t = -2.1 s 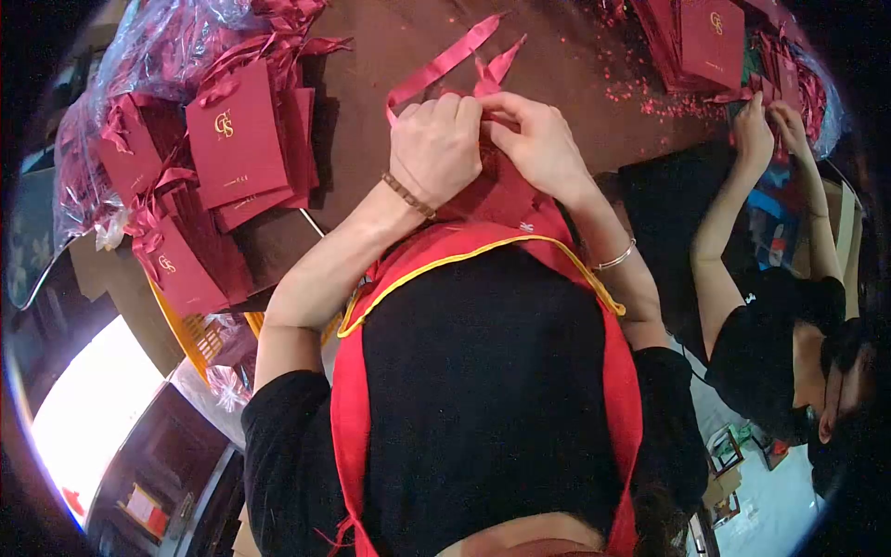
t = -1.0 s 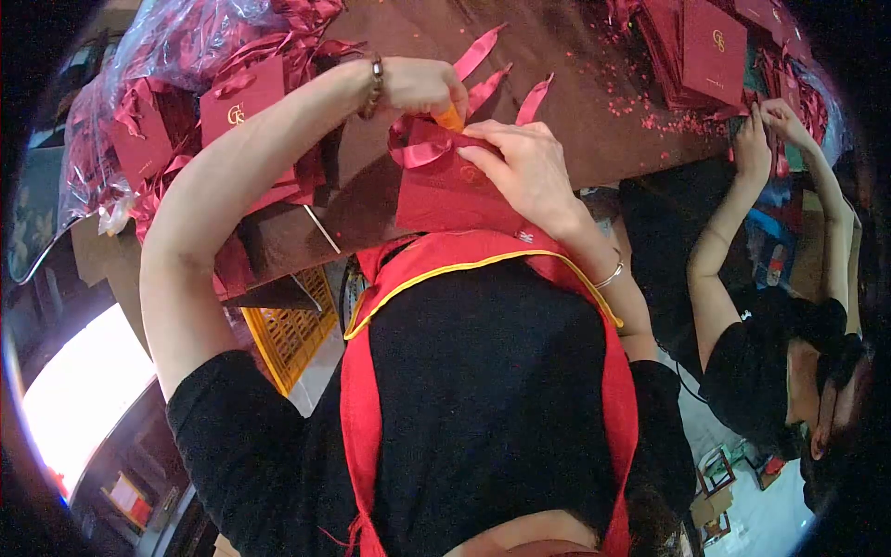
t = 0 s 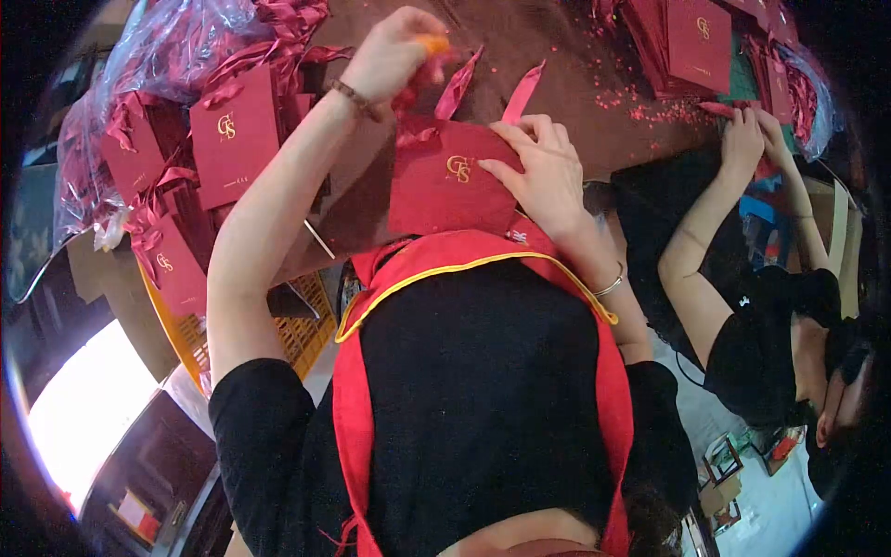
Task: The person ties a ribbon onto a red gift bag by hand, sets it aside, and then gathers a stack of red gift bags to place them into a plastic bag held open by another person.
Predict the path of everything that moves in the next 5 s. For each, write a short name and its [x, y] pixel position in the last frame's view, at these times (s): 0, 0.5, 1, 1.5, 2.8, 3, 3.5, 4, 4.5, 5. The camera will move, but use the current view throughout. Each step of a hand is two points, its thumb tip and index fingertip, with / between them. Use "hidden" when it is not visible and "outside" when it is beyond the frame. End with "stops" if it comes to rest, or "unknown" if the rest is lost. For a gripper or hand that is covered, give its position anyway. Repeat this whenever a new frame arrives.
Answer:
red gift bag with gold logo: [452, 177] [455, 185] [459, 182] [464, 175] [470, 180] [472, 182] [487, 185] [491, 187] [476, 179] [464, 185]
red satin ribbon: [414, 100] [463, 115] [394, 105] [406, 107] [390, 127] [383, 129] [389, 136] [396, 134] [382, 129] [370, 136]
left hand: [444, 45]/[446, 42] [467, 104]/[484, 103] [476, 114]/[480, 90] [424, 167]/[468, 145] [462, 147]/[477, 133] [467, 147]/[473, 139] [483, 148]/[480, 145] [488, 151]/[486, 149] [479, 153]/[485, 139] [475, 144]/[472, 128]
right hand: [490, 164]/[498, 129] [516, 176]/[511, 150] [499, 152]/[499, 132] [501, 153]/[502, 139] [498, 152]/[505, 139] [501, 150]/[507, 135] [506, 154]/[506, 139] [509, 157]/[509, 149] [504, 145]/[504, 133] [505, 156]/[502, 139]

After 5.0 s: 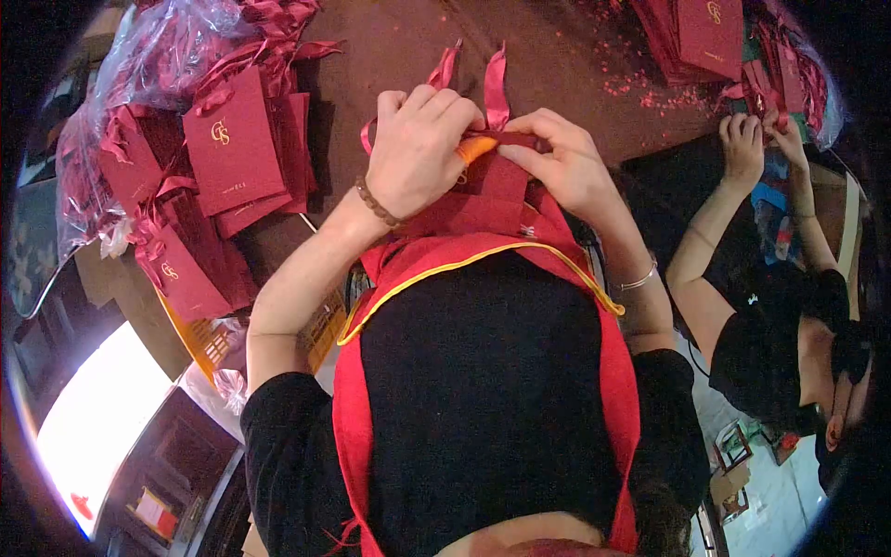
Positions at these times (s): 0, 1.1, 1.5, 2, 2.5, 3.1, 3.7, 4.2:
red gift bag with gold logo: [468, 184] [451, 192] [451, 184] [452, 182] [447, 178] [470, 127] [468, 152] [461, 109]
red satin ribbon: [368, 136] [418, 157] [430, 140] [433, 137] [447, 131] [481, 73] [481, 103] [458, 48]
left hand: [479, 140]/[474, 124] [481, 130]/[477, 138] [435, 36]/[440, 52] [456, 84]/[464, 74] [472, 57]/[469, 61] [421, 56]/[417, 39] [431, 92]/[448, 87] [419, 68]/[433, 54]
right hand: [510, 153]/[506, 134] [494, 157]/[504, 137] [496, 158]/[503, 143] [495, 156]/[502, 139] [485, 173]/[496, 118] [508, 126]/[538, 72] [515, 114]/[528, 95] [519, 118]/[511, 87]

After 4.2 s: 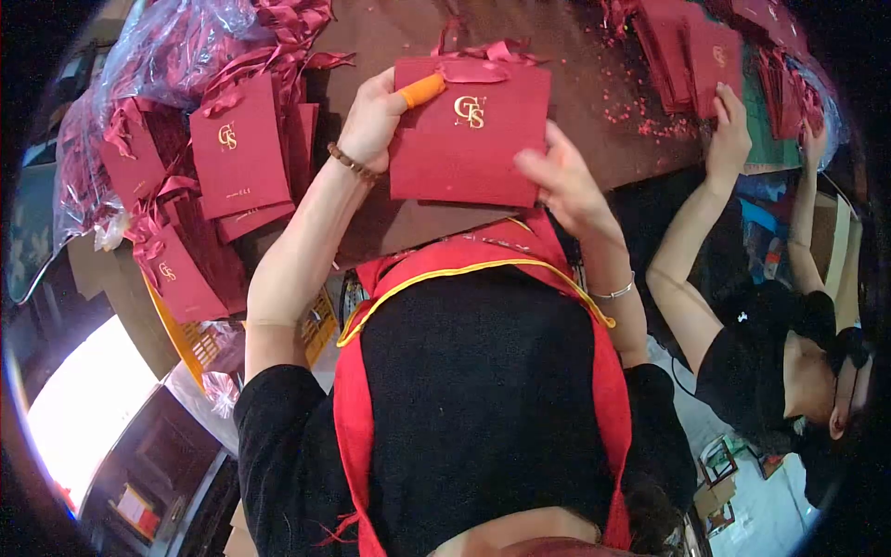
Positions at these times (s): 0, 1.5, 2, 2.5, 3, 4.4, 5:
red gift bag with gold logo: [468, 131] [252, 138] [258, 143] [343, 132] [318, 167] hidden hidden
red satin ribbon: [469, 71] [225, 118] [236, 99] [323, 75] [304, 109] hidden hidden
thick stack of red gift bags: [249, 153] [249, 153] [212, 215] [267, 195] [240, 243] [445, 180] [474, 167]
left hand: [429, 88]/[444, 75] [249, 162]/[233, 130] [230, 219]/[173, 204] [211, 214]/[159, 202] [205, 219]/[165, 192] [408, 184]/[378, 35] [434, 162]/[421, 19]
right hand: [523, 144]/[516, 112] [247, 151]/[282, 91] [258, 126]/[299, 67] [356, 113]/[363, 80] [340, 152]/[346, 111] [600, 123]/[602, 54] [591, 94]/[586, 79]

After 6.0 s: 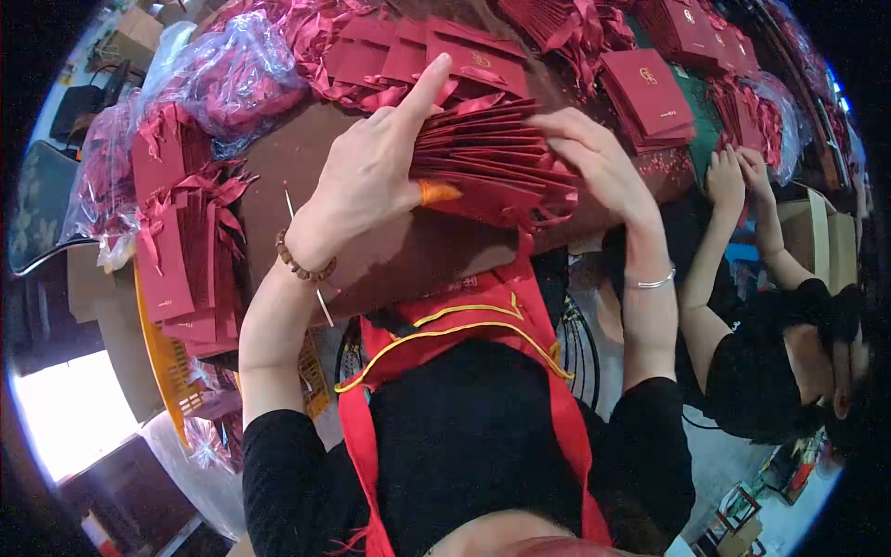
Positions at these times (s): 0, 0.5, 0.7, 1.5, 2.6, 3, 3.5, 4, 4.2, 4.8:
thick stack of red gift bags: [487, 160] [491, 159] [486, 155] [466, 158] [547, 179] [556, 183] [559, 179] [532, 159] [525, 175] [517, 182]
small bunch of red gift bags: [480, 60] [480, 60] [480, 60] [480, 60] [480, 60] [481, 66] [457, 58] [487, 89] [479, 124] [458, 134]
left hand: [450, 187]/[438, 57] [449, 174]/[447, 51] [447, 171]/[446, 47] [447, 201]/[385, 79] [497, 206]/[498, 136] [458, 67]/[397, 14] [431, 51]/[415, 20] [455, 113]/[455, 89] [447, 125]/[444, 127] [382, 200]/[403, 103]
right hand: [552, 142]/[534, 129] [575, 134]/[574, 123] [594, 124]/[594, 69] [493, 223]/[555, 87] [562, 201]/[584, 153] [570, 208]/[599, 155] [577, 204]/[599, 157] [545, 185]/[582, 99] [546, 196]/[566, 104] [544, 197]/[546, 140]

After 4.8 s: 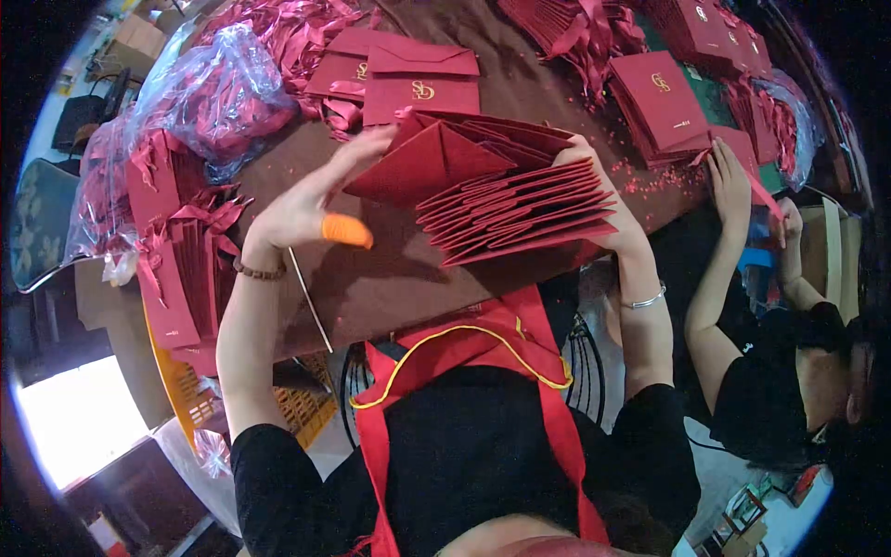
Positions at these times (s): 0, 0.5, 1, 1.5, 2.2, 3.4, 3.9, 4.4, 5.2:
thick stack of red gift bags: [518, 213] [508, 227] [535, 205] [534, 182] [538, 208] [538, 214] [539, 209] [462, 252] [472, 198]
small bunch of red gift bags: [457, 153] [417, 133] [347, 206] [345, 167] [360, 151] [287, 92] [367, 156] [435, 176] [515, 138]
left hand: [370, 244]/[390, 130] [376, 142]/[374, 111] [345, 166]/[345, 127] [306, 123]/[310, 91] [315, 140]/[300, 121] [243, 74]/[246, 77] [335, 165]/[330, 106] [450, 154]/[480, 113] [498, 139]/[522, 123]
right hand: [547, 228]/[550, 165] [549, 232]/[547, 168] [562, 218]/[570, 156] [556, 208]/[567, 152] [559, 234]/[576, 175] [562, 239]/[576, 172] [558, 237]/[572, 171] [503, 261]/[510, 209] [505, 222]/[540, 159]

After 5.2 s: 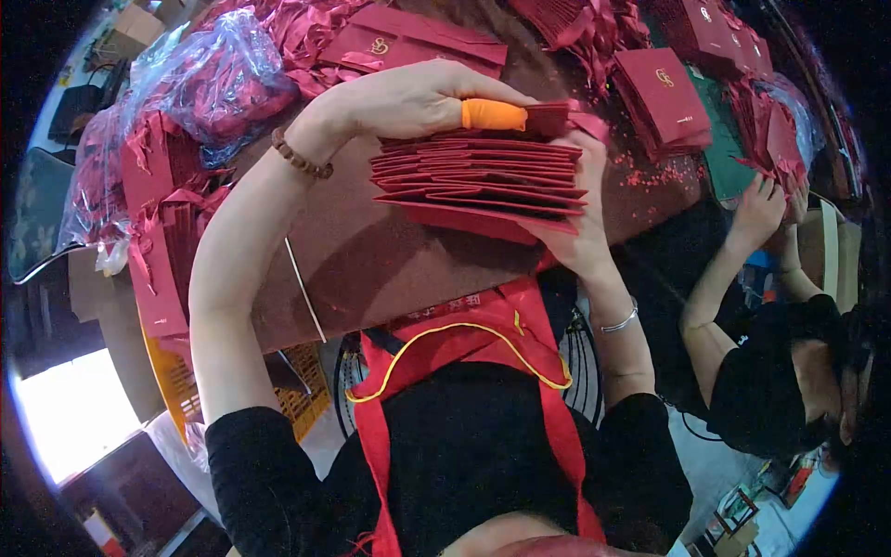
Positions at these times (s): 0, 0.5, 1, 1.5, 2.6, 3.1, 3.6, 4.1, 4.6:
thick stack of red gift bags: [477, 181] [479, 160] [524, 167] [515, 184] stops
small bunch of red gift bags: [522, 123] [478, 107] hidden hidden hidden hidden hidden hidden hidden
small bunch of red gift bags: [418, 43] [418, 43] [418, 43] [406, 47] [412, 47] [406, 50] [383, 17] outside [475, 81]
left hand: [508, 119]/[530, 107] [385, 229]/[398, 81] [467, 166]/[474, 110] [507, 113]/[502, 44] [424, 19]/[423, 16] [445, 37]/[438, 18] outside outside [452, 81]/[416, 42]
right hand: [509, 207]/[547, 144] [501, 205]/[567, 101] [529, 202]/[591, 116] [534, 218]/[588, 125] [543, 215]/[586, 124] [537, 217]/[580, 130] [536, 224]/[583, 129] [538, 225]/[586, 126] [533, 223]/[589, 124]

